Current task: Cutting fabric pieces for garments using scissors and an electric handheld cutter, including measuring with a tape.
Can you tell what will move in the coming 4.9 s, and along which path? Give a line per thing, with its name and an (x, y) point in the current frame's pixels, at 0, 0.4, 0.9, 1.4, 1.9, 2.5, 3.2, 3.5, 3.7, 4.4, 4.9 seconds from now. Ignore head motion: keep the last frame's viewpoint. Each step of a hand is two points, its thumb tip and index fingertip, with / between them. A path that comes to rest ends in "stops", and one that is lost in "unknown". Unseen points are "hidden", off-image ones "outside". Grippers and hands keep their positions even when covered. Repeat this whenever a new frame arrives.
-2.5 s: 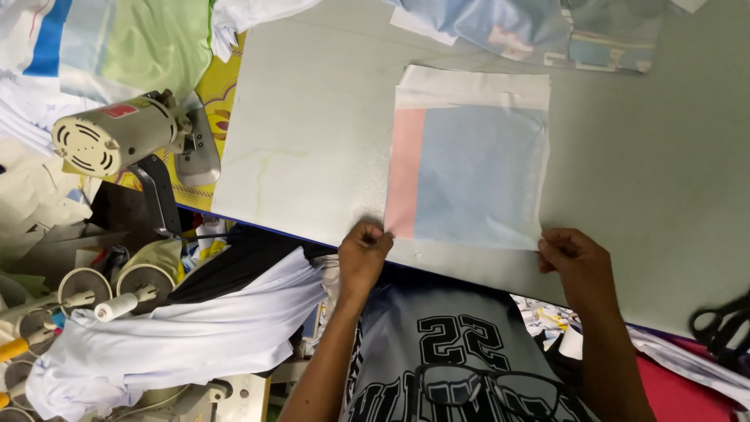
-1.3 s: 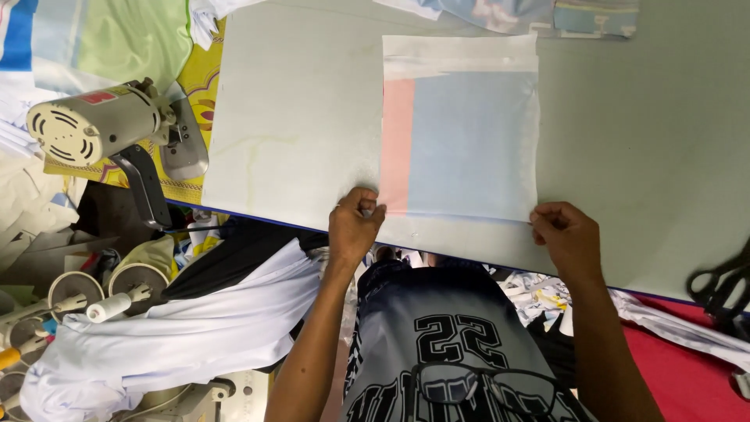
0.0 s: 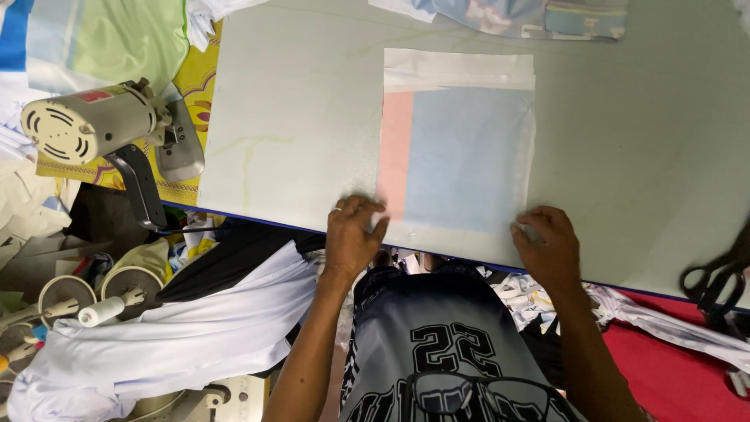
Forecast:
pink measuring tape: hidden hidden outside outside outside outside (734, 181) outside (690, 193) (622, 255) (616, 254)
left hand: (386, 219)/(385, 212) (389, 225)/(391, 224) (418, 159)/(423, 132) (418, 157)/(418, 122) (374, 213)/(366, 172) (394, 209)/(389, 170) (448, 231)/(454, 214) (484, 235)/(476, 202) (537, 245)/(536, 230) (396, 217)/(385, 208) (462, 258)/(456, 227)
right hand: (518, 226)/(521, 217) (497, 232)/(493, 232) (507, 216)/(520, 189) (540, 210)/(557, 190) outside (709, 128)/(713, 114) (700, 86)/(693, 70) outside (565, 246)/(556, 235) (520, 228)/(516, 218) (516, 228)/(516, 219)

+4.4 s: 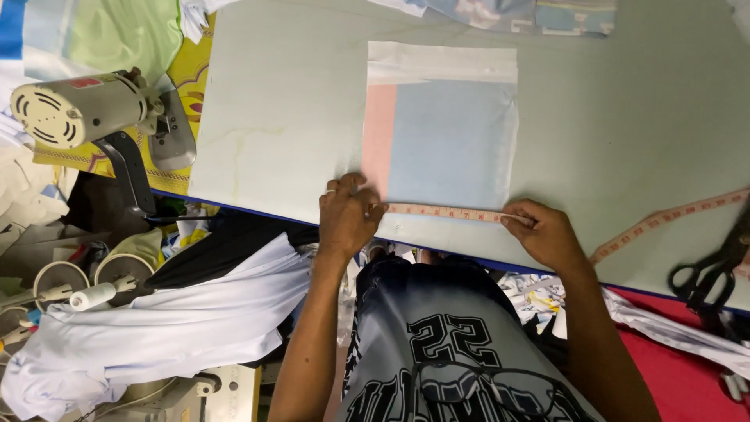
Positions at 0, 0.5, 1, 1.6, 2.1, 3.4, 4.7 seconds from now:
pink measuring tape: (609, 249) (603, 248) (610, 247) (611, 246) (609, 246) (573, 254) (579, 254)
left hand: (384, 208)/(374, 199) (450, 251)/(443, 219) (448, 247)/(442, 215) (459, 253)/(467, 220) (459, 252)/(466, 221) (456, 139)/(461, 125) (466, 163)/(455, 134)
right hand: (508, 221)/(504, 211) (504, 221)/(504, 212) (505, 222)/(506, 211) (505, 221)/(505, 212) (505, 219)/(505, 211) (480, 239)/(484, 237) (483, 237)/(480, 233)

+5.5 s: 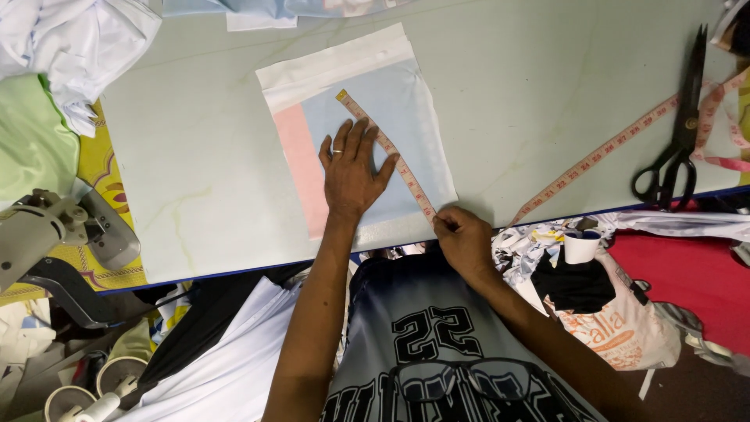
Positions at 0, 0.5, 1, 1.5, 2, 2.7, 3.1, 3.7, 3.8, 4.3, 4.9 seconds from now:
pink measuring tape: (536, 202) (535, 202) (537, 202) (543, 196) (532, 205) (545, 183) (532, 187) (527, 192) (527, 191) (529, 193) (581, 96)
electric handheld fabric cutter: (26, 240) (26, 240) (26, 240) (26, 240) (26, 240) (26, 240) (26, 240) (26, 240) (26, 240) (26, 240) (7, 246)
left hand: (396, 155)/(375, 131) (396, 155)/(376, 131) (397, 156)/(375, 131) (397, 158)/(376, 130) (396, 157)/(374, 130) (397, 157)/(375, 130) (395, 158)/(371, 131) (393, 157)/(371, 131) (393, 157)/(371, 132) (393, 157)/(372, 133) (32, 255)/(14, 246)
right hand: (437, 219)/(436, 220) (437, 220)/(436, 220) (435, 219)/(426, 204) (433, 220)/(425, 208) (553, 184)/(554, 177) (489, 205)/(488, 198) (445, 206)/(450, 204) (433, 205)/(450, 200) (429, 207)/(447, 201) (431, 227)/(443, 224) (620, 89)/(646, 74)

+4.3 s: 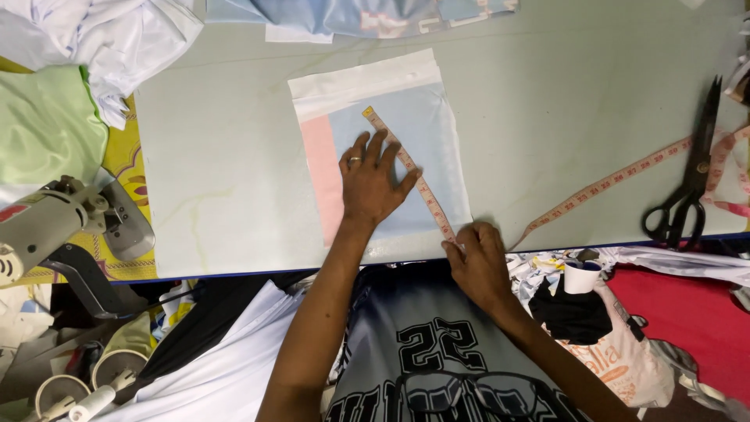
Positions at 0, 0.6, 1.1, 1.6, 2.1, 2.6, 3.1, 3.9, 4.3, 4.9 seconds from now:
pink measuring tape: (545, 219) (603, 130) (577, 149) stops
electric handheld fabric cutter: (35, 231) (35, 228) (403, 262) (516, 315) (498, 291) (502, 290) (499, 280) (490, 238) (484, 210) (462, 162)
left hand: (416, 173)/(397, 147) (56, 237)/(39, 227) (420, 312)/(385, 244) (432, 230)/(432, 221) (427, 227)/(434, 223) (422, 229)/(432, 225) (423, 229)/(432, 225) (413, 234)/(425, 224) (403, 225)/(406, 217) (387, 219)/(384, 213)
right hand: (447, 244)/(459, 242) (644, 128)/(670, 116) (374, 324)/(379, 283) (493, 360)/(483, 341) (468, 320)/(494, 295) (474, 322)/(505, 290) (474, 307)/(511, 276) (473, 273)/(488, 262) (471, 248)/(481, 229) (454, 203)/(465, 193)

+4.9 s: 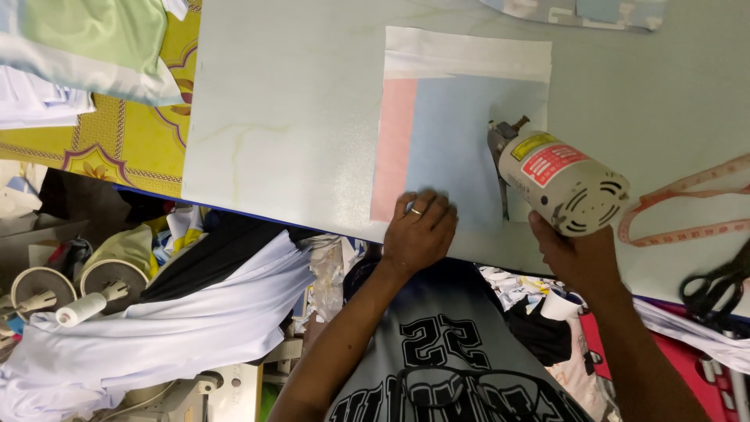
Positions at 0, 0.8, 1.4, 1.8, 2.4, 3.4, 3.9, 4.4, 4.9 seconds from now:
blue, pink and white fabric panel: (451, 129) (451, 129) (417, 139) (368, 144) (357, 113) (376, 120) (367, 130) (379, 136) (379, 136)
pink measuring tape: (647, 200) (647, 200) (647, 200) (647, 200) (647, 200) (669, 202) (646, 220) (670, 229) (701, 240)
electric handheld fabric cutter: (559, 179) (536, 115) (521, 45) (536, 120) (571, 177) (603, 151) stops
left hand: (455, 212)/(454, 206) (453, 215)/(453, 211) (430, 225)/(431, 216) (371, 172)/(349, 147) (379, 136)/(341, 99) (381, 182)/(369, 159) (399, 229)/(402, 214) (337, 218)/(338, 213) (326, 218)/(330, 211)
right hand: (535, 218)/(547, 212) (514, 160)/(519, 197) (497, 99)/(496, 111) (511, 171)/(517, 192) (541, 205)/(559, 203) (722, 226)/(716, 214) (667, 212)/(660, 219) unknown

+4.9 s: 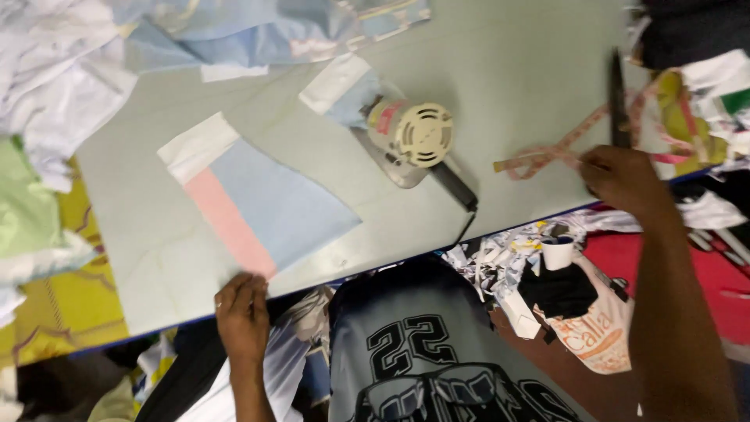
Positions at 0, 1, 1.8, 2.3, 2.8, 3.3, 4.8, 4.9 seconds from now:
pink measuring tape: (568, 150) (518, 229) (491, 194) (509, 227) (502, 226) stops
left hand: (261, 286)/(263, 278) (443, 283)/(467, 269) (395, 307)/(400, 293) (280, 174)/(272, 167) (297, 179)/(273, 166) (299, 178)/(269, 159) stops
right hand: (585, 174)/(583, 178) (536, 264)/(516, 283) (426, 308)/(408, 277) (371, 229)/(370, 222) (369, 232)/(368, 228) (361, 238)/(363, 229) (371, 230)/(372, 226) (371, 230)/(373, 226)

